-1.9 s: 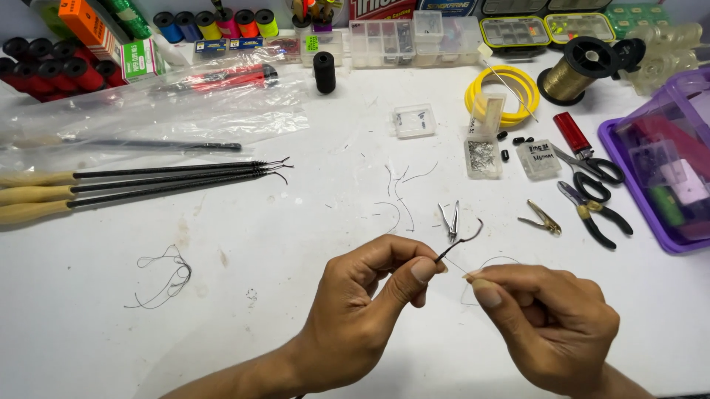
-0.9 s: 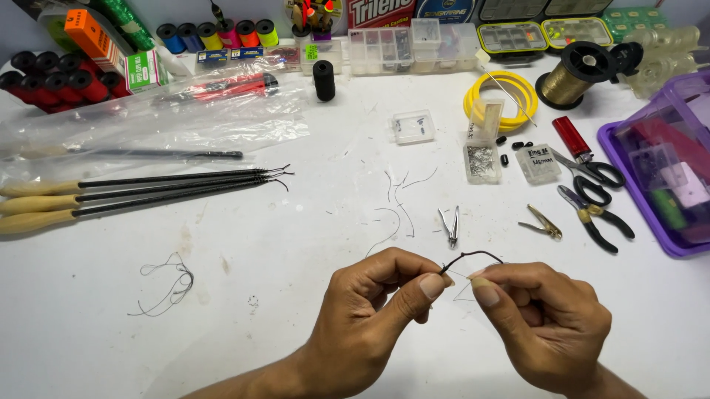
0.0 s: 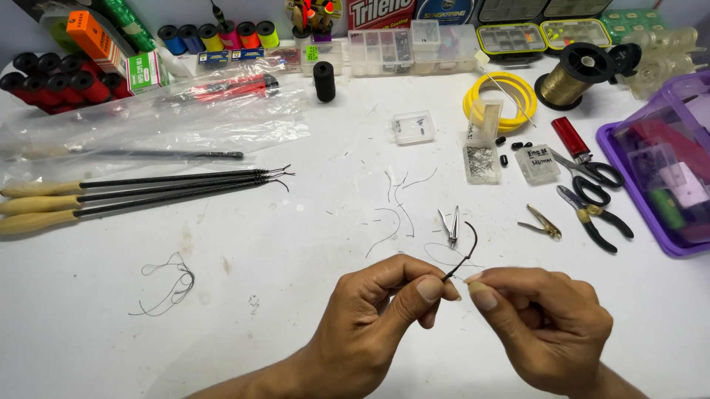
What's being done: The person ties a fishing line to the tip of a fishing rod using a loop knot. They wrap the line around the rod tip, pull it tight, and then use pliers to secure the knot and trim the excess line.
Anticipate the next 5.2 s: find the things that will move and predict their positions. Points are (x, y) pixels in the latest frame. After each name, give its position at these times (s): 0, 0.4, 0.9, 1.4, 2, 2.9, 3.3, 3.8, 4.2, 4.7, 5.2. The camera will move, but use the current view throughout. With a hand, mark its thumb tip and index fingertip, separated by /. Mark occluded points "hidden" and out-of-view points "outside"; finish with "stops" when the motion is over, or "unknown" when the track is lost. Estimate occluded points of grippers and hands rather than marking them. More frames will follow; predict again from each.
thin black rod tip section with cord end: (449, 275) (446, 268) (443, 270) (437, 265) (438, 264) (444, 268) (447, 269) (442, 266) (447, 272) (447, 275) (450, 278)
left hand: (433, 284)/(452, 295) (433, 282)/(448, 288) (438, 287)/(435, 285) (432, 281)/(433, 276) (425, 274)/(444, 280) (430, 276)/(448, 279) (442, 290)/(446, 281) (435, 282)/(435, 278) (430, 278)/(450, 288) (440, 293)/(452, 287) (438, 284)/(461, 302)
right hand: (481, 289)/(478, 287) (469, 297)/(468, 289) (464, 295)/(464, 289) (479, 287)/(475, 278) (480, 280)/(484, 275) (475, 282)/(479, 274) (481, 282)/(482, 273) (481, 281)/(483, 269) (477, 284)/(480, 274) stops

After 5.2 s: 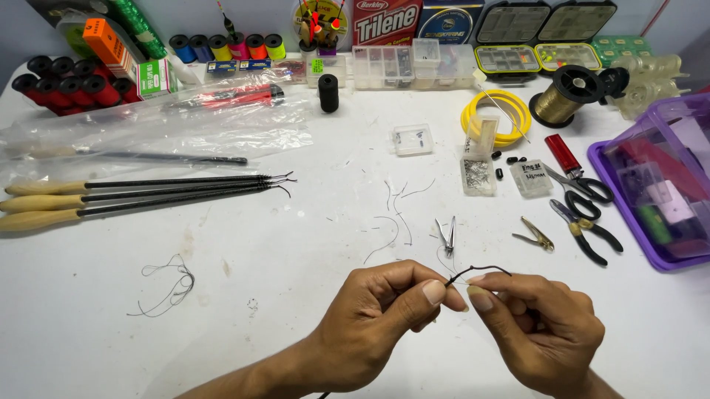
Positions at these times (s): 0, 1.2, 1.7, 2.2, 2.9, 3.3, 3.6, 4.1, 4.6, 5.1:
thin black rod tip section with cord end: (450, 282) (424, 264) (385, 230) (354, 219) (330, 224) (347, 217) (352, 203) (360, 203) (349, 191) (353, 186)
length of thin fishing line: (464, 284) (444, 268) (409, 256) (379, 220) (364, 199) (345, 198) hidden hidden hidden (378, 191)
small white glue bottle: (185, 73) (185, 73) (185, 73) (185, 73) (185, 73) (185, 73) (185, 73) (185, 73) outside (459, 133)
left hand: (439, 286)/(461, 305) (436, 273)/(433, 279) (398, 241)/(398, 247) (368, 226)/(369, 233) (348, 231)/(348, 232) (362, 221)/(362, 223) (361, 207)/(363, 210) (369, 203)/(369, 208) (361, 193)/(364, 204) (368, 188)/(371, 201)
right hand: (476, 293)/(480, 281) (452, 287)/(454, 285) (527, 128)/(528, 123) (442, 78)/(442, 76) (551, 51)/(553, 48) (322, 60)/(324, 59) (200, 73)/(212, 55) (180, 74)/(200, 82) outside/(257, 12) (449, 137)/(451, 140)

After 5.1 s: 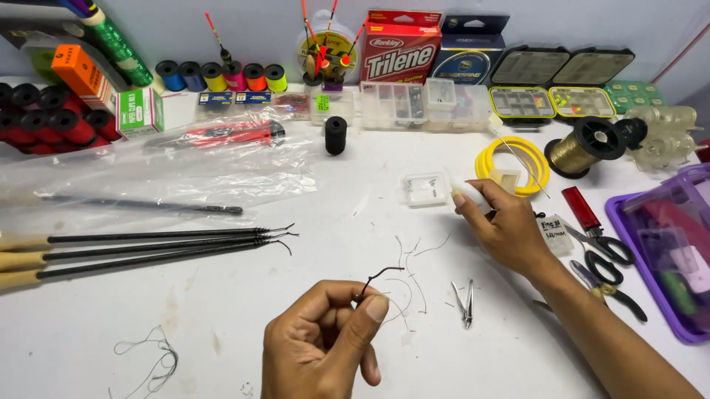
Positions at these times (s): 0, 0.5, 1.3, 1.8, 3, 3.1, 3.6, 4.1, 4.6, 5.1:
thin black rod tip section with cord end: (362, 294) (350, 315) (354, 318) (355, 320) (364, 303) (364, 303) (364, 302) (365, 300) stops
small white glue bottle: (470, 196) (466, 198) (465, 198) (466, 197) (363, 131) (362, 132) (367, 132) (367, 150) (371, 133) (371, 132)
long metal needle: (525, 167) (525, 167) (525, 167) (525, 167) (525, 167) (525, 167) (525, 167) (525, 167) (525, 167) (516, 154)
left hand: (381, 301)/(384, 310) (376, 318)/(376, 322) (378, 321)/(376, 325) (378, 324)/(375, 326) (383, 307)/(384, 318) stops
right hand: (459, 199)/(459, 199) (447, 201)/(454, 193) (446, 203)/(452, 192) (447, 201)/(451, 193) (358, 137)/(375, 140) (357, 139)/(373, 140) (364, 140)/(373, 145) (367, 159)/(363, 145) (369, 142)/(378, 120) (508, 153)/(516, 158)

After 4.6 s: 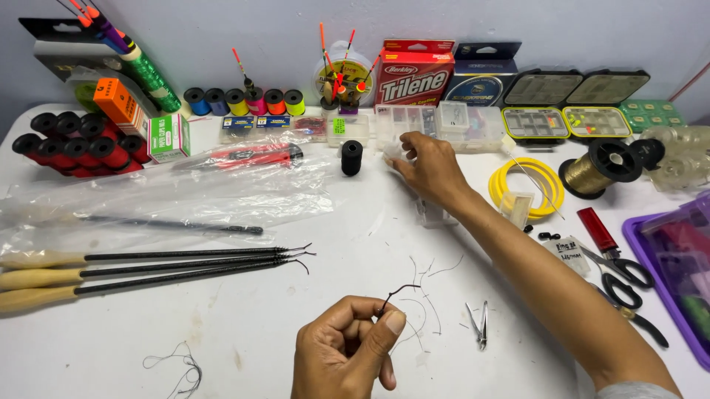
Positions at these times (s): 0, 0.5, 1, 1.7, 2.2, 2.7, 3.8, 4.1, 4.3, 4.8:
thin black rod tip section with cord end: (384, 307) (385, 305) (387, 306) (388, 306) (390, 306) (395, 306) stops
length of thin fishing line: (413, 310) (417, 319) (419, 320) (419, 320) (420, 321) (419, 324) (413, 337) stops
long metal needle: (539, 188) (535, 178) (529, 191) (467, 217) (468, 219) (469, 220) (433, 333) (443, 329) (440, 334) (556, 230)
left hand: (400, 315)/(401, 324) (401, 313)/(403, 325) (404, 314)/(405, 324) (404, 314)/(405, 324) (406, 315)/(407, 325) (410, 316)/(409, 326) stops
right hand: (391, 162)/(400, 142) (525, 177)/(534, 182) (533, 197)/(536, 190) (481, 224)/(486, 224) (481, 227)/(485, 226) (485, 227)/(487, 226) (474, 334)/(486, 328) (491, 333)/(497, 325) (485, 334)/(491, 322) (582, 238)/(583, 231)

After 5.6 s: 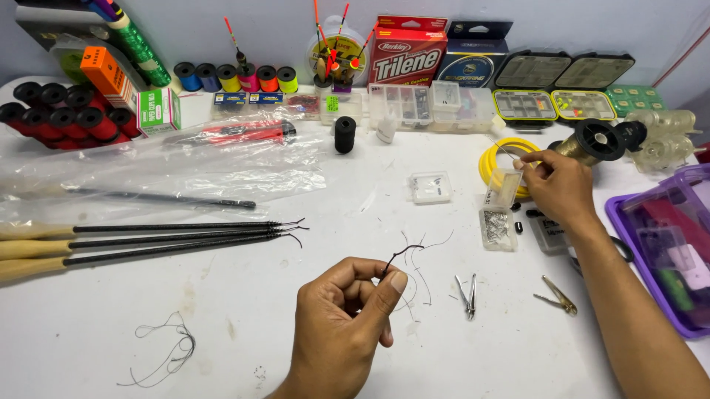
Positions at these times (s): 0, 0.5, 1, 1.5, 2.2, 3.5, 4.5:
length of thin fishing line: (408, 290) (412, 297) (413, 300) (415, 301) (417, 301) (409, 320) (409, 305)
long metal needle: (516, 158) (526, 172) stops
brass nail clipper: (558, 299) (558, 299) (558, 299) (558, 299) (521, 269) (406, 247) (446, 229)
left hand: (401, 278)/(400, 284) (406, 280)/(402, 285) (399, 280)/(397, 283) (404, 282)/(402, 284) (411, 281)/(407, 284) (410, 284)/(380, 241) (401, 282)/(385, 245)
right hand: (520, 164)/(521, 163) (534, 379)/(481, 305) outside (533, 295)/(540, 275) (525, 288)/(523, 285) (411, 295)/(401, 239) (452, 271)/(443, 220)

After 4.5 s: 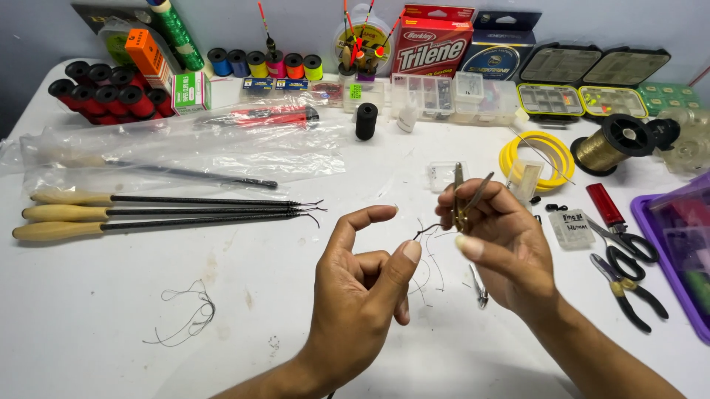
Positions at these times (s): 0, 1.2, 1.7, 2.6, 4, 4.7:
thin black rod tip section with cord end: (414, 239) (410, 271) (411, 271) (413, 273) (409, 270) (409, 266)
brass nail clipper: (463, 203) (477, 267) (461, 269) (461, 277) (490, 252) (568, 289)
left hand: (416, 248)/(401, 217) (437, 274)/(418, 247) (440, 276)/(436, 275) (439, 282)/(439, 278) (435, 276)/(435, 277) (435, 273)/(436, 276)
right hand: (467, 245)/(460, 197) (481, 301)/(522, 261) (465, 304)/(510, 271) (461, 310)/(508, 282) (495, 286)/(551, 256) (519, 274)/(512, 243)

